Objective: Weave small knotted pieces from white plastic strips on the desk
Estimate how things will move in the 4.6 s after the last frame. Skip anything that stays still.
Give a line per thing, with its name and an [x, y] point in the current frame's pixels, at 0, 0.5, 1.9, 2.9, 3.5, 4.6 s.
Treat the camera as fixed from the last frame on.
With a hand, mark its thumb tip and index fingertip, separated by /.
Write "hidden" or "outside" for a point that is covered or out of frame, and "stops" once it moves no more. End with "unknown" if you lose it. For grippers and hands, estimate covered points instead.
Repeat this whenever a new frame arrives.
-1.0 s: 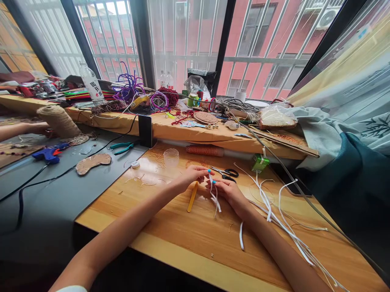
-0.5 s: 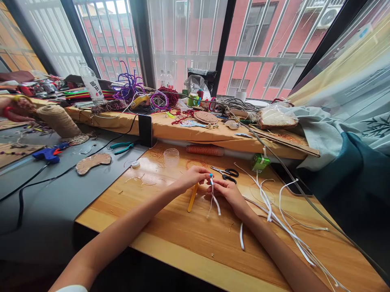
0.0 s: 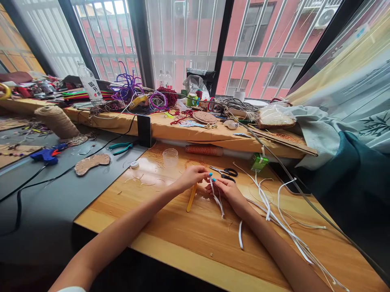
white plastic strip piece being knotted: [214, 193] [213, 191] [216, 178] [219, 176] [217, 181] [221, 184]
left hand: [212, 174]/[210, 178] [212, 175]/[214, 175] [211, 180]/[214, 181] [213, 178]/[217, 180] [215, 183]/[214, 187] [222, 186]/[222, 192]
right hand: [212, 181]/[206, 182] [211, 181]/[207, 182] [219, 176]/[217, 177] [223, 179]/[220, 177] [220, 175]/[217, 171] [230, 173]/[231, 173]

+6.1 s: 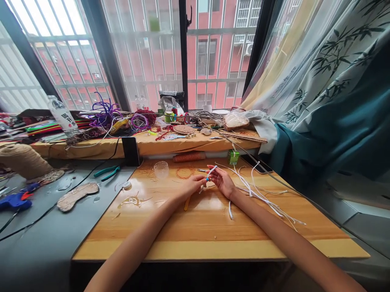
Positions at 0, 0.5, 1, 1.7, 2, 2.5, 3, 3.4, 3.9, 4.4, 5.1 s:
left hand: [209, 179]/[209, 184] [208, 179]/[209, 184] [204, 176]/[205, 181] [205, 177]/[206, 180] [204, 177]/[203, 177] [204, 178]/[205, 180] [204, 178]/[206, 180] [204, 178]/[207, 180] [207, 181]/[208, 183] [208, 184]/[210, 182] [206, 183]/[213, 181]
right hand: [215, 168]/[209, 166] [216, 167]/[210, 168] [208, 171]/[207, 173] [206, 174]/[207, 176] [205, 175]/[206, 175] [205, 175]/[206, 176] [206, 174]/[207, 175] [206, 174]/[206, 175] [206, 173]/[206, 175] [208, 171]/[209, 175] [211, 170]/[210, 173]

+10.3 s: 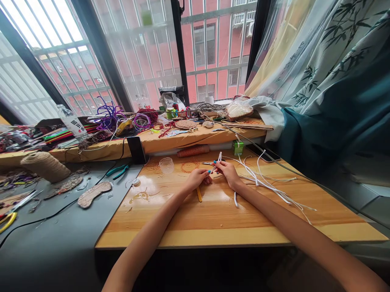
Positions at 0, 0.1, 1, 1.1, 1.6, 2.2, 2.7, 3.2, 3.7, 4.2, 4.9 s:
white plastic strip piece being knotted: [217, 165] [218, 164] [216, 165] [215, 165] [209, 176] [207, 176] [207, 179] [209, 178] [207, 178] stops
left hand: [212, 171]/[212, 178] [212, 171]/[212, 178] [211, 175]/[212, 178] [212, 177]/[213, 179] [204, 164]/[206, 167] [201, 164]/[201, 167] [204, 165]/[204, 169] [202, 166]/[200, 170] [200, 164]/[200, 164] [204, 167]/[203, 164] [203, 166]/[202, 163]
right hand: [214, 162]/[212, 165] [215, 162]/[213, 164] [215, 161]/[213, 164] [215, 162]/[213, 165] [207, 171]/[207, 176] [204, 175]/[204, 182] [204, 173]/[202, 179] [204, 172]/[204, 176] [203, 176]/[204, 181] [202, 176]/[203, 181] [201, 179]/[201, 185]

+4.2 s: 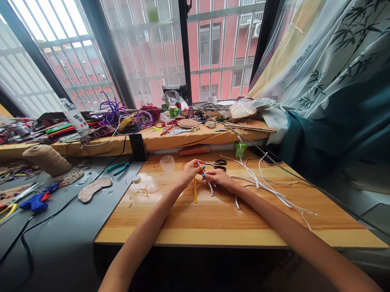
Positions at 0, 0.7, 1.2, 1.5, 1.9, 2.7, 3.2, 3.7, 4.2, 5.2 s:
white plastic strip piece being knotted: [207, 178] [204, 178] [204, 178] [204, 175] stops

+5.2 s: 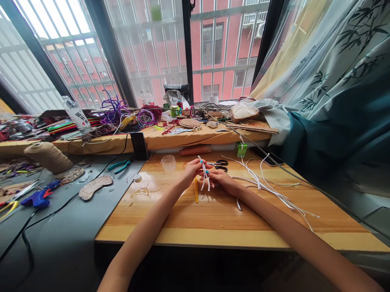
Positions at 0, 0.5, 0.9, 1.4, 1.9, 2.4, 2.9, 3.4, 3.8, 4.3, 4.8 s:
white plastic strip piece being knotted: [205, 173] [206, 173] [207, 174] [206, 173] [204, 174] [201, 176] [209, 165] [210, 178] [210, 175] [211, 168] [212, 167]
left hand: [206, 162]/[206, 164] [206, 162]/[207, 164] [203, 160]/[203, 163] [201, 161]/[201, 163] [200, 160]/[199, 164] [201, 160]/[200, 165] [199, 156]/[200, 154] [206, 175]/[206, 174] [207, 174]/[209, 171] [209, 175]/[214, 171] [210, 176]/[212, 175]
right hand: [206, 173]/[200, 176] [206, 173]/[202, 178] [205, 173]/[202, 177] [203, 174]/[200, 178] [203, 177]/[199, 181] [203, 181]/[202, 188] [211, 172]/[210, 178] [206, 175]/[206, 181] [209, 171]/[208, 171] [212, 168]/[211, 170] [212, 168]/[211, 168]

